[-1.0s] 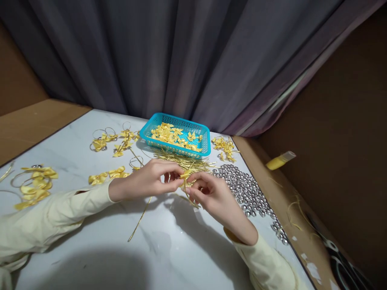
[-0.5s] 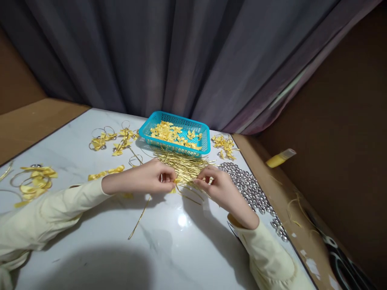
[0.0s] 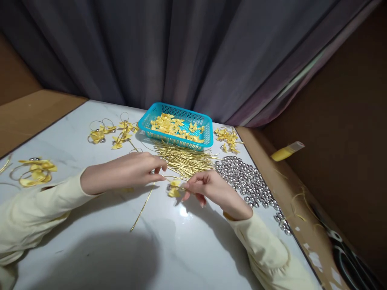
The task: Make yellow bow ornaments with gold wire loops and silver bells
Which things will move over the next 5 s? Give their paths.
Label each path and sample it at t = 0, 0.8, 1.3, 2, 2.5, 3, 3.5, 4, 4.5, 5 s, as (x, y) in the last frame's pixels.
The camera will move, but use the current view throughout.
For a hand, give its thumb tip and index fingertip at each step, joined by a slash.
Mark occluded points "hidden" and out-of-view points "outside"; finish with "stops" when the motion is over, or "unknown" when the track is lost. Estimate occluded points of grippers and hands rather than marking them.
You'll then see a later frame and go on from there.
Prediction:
yellow bow threaded on gold wire: (175, 189) (186, 189) (186, 193) (186, 193) (186, 189) (181, 193) (181, 188) (184, 188) (185, 190) (186, 192)
left hand: (165, 177)/(160, 178) (185, 186)/(184, 186) (184, 187)/(185, 189) (182, 186)/(186, 192) (181, 181)/(182, 189) (182, 181)/(183, 188) (180, 176)/(183, 180) (181, 175)/(184, 177) (182, 177)/(184, 180) (183, 180)/(185, 183)
right hand: (181, 185)/(187, 195) (183, 177)/(189, 187) (184, 177)/(193, 184) (183, 176)/(195, 185) (181, 175)/(185, 192) (176, 187)/(173, 196) (180, 182)/(179, 193) (183, 181)/(185, 195) (185, 182)/(188, 199) (187, 186)/(194, 205)

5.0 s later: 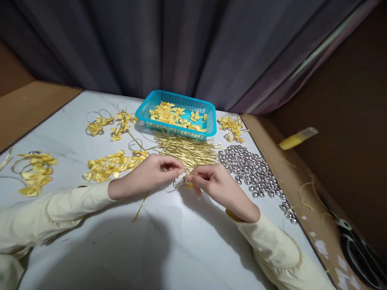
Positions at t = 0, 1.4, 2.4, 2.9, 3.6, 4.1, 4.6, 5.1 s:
yellow bow threaded on gold wire: (188, 182) (188, 182) (185, 182) (187, 182) (188, 184) (190, 187) (195, 191) (193, 190)
left hand: (184, 170)/(186, 173) (183, 171)/(185, 174) (181, 176)/(182, 182) (181, 171)/(185, 173) (187, 171)/(189, 176) (190, 180)/(191, 185) (186, 184)/(189, 188) (189, 181)/(188, 187)
right hand: (189, 177)/(197, 196) (188, 176)/(194, 195) (187, 179)/(192, 195) (186, 176)/(192, 193) (194, 169)/(186, 163) (192, 177)/(188, 183) (190, 181)/(189, 188) (191, 185)/(187, 180)

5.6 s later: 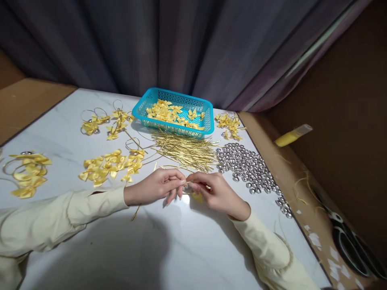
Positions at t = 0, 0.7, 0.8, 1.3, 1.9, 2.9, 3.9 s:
yellow bow threaded on gold wire: (195, 193) (194, 188) (194, 188) (190, 185) (195, 191) (189, 187) (186, 184)
left hand: (187, 181)/(185, 189) (188, 185)/(181, 182) (188, 187)/(182, 184) (185, 185)/(185, 185) (187, 190)/(190, 190) (186, 186)/(178, 199) (183, 185)/(179, 195)
right hand: (192, 185)/(185, 187) (193, 182)/(190, 187) (193, 182)/(190, 188) (190, 183)/(192, 191) (190, 185)/(192, 193) (193, 187)/(188, 193) (189, 188)/(183, 194)

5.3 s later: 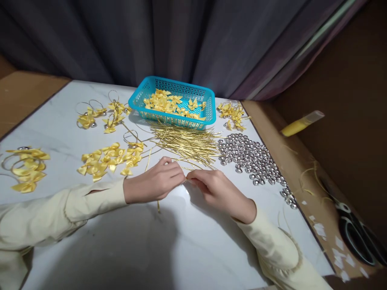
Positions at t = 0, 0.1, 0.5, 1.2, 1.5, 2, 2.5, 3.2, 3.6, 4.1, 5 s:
yellow bow threaded on gold wire: (187, 180) (187, 180) (188, 173) (185, 172) (185, 172) (185, 174) (185, 178) (184, 180) (185, 182) (184, 187) (191, 194)
left hand: (177, 179)/(178, 185) (178, 179)/(179, 185) (184, 174)/(180, 172) (182, 176)/(183, 175) (181, 178)/(182, 178) (180, 180)/(180, 179) (181, 181)/(180, 183) (181, 186)/(182, 184) (180, 186)/(178, 192) (180, 189)/(179, 196) (175, 185)/(173, 190)
right hand: (198, 183)/(187, 185) (200, 185)/(188, 185) (199, 177)/(191, 177) (189, 175)/(185, 180) (189, 174)/(185, 180) (194, 184)/(187, 184) (191, 182)/(187, 187) (188, 181)/(184, 186) (190, 186)/(185, 190) (190, 191)/(182, 194) (190, 185)/(184, 190)

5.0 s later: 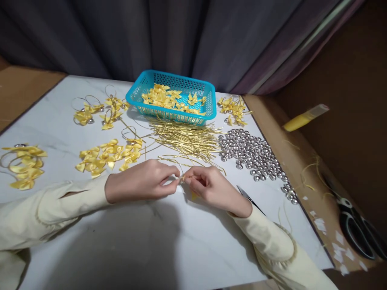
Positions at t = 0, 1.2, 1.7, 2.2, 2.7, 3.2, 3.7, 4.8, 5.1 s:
yellow bow threaded on gold wire: (190, 190) (182, 182) (185, 183) (183, 184) (183, 184) (183, 184) (186, 177) (186, 178) (186, 181)
left hand: (175, 181)/(172, 186) (176, 179)/(174, 190) (176, 182)/(172, 193) (177, 180)/(169, 189) (179, 182)/(173, 191) (179, 182)/(169, 192) (185, 174)/(180, 186) (182, 175)/(175, 186) (179, 180)/(172, 188)
right hand: (189, 181)/(183, 186) (185, 183)/(180, 187) (179, 187)/(189, 198) (184, 187)/(195, 199) (184, 187)/(193, 200) (182, 188)/(190, 202) (183, 181)/(193, 201) (183, 182)/(193, 200) (182, 186)/(193, 203)

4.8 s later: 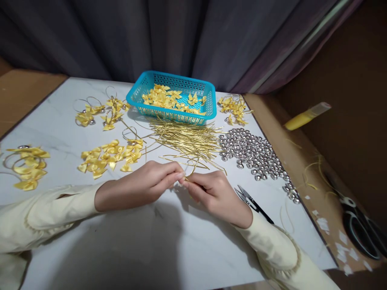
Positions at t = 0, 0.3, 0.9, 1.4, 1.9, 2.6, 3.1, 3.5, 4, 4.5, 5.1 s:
yellow bow threaded on gold wire: (187, 178) (187, 181) (183, 186) (185, 190) (188, 192) (191, 188) (196, 192) (192, 190) (209, 209) (202, 211) (201, 208)
left hand: (183, 175)/(175, 186) (179, 180)/(172, 188) (181, 183)/(184, 187) (180, 188)/(178, 198) (182, 193)/(181, 205) (187, 187)/(181, 196) (181, 189)/(186, 190) (184, 193)/(186, 200) (183, 183)/(182, 195) (178, 186)/(185, 189) (177, 181)/(183, 179)
right hand: (184, 182)/(194, 199) (183, 186)/(193, 202) (181, 188)/(192, 206) (185, 187)/(191, 198) (194, 194)/(189, 198) (191, 189)/(186, 199) (191, 186)/(190, 199) (189, 190)/(191, 202) (188, 192)/(184, 203) (181, 193)/(178, 205) (182, 189)/(181, 201)

